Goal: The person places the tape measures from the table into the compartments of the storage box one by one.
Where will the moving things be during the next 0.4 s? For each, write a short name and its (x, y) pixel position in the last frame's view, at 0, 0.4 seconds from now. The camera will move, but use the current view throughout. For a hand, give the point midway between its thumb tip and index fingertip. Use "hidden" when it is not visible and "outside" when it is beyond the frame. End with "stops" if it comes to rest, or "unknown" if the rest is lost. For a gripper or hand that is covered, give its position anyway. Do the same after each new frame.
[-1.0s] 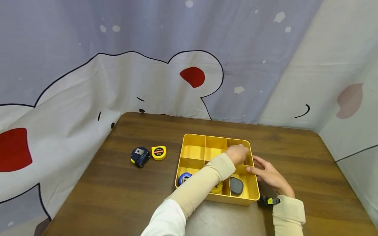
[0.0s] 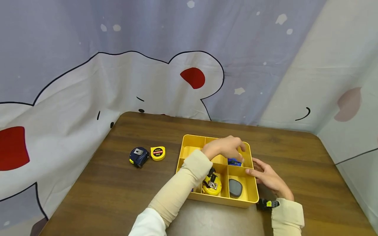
left hand: (242, 155) (222, 141)

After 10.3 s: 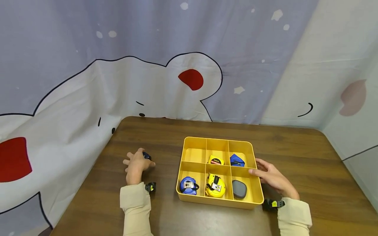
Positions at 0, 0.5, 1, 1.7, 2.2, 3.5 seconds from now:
dark navy tape measure: (144, 157) (144, 157) (145, 158) (149, 155) (154, 153) (184, 148)
left hand: (150, 156) (149, 156) (149, 157) (152, 154) (157, 151) (188, 146)

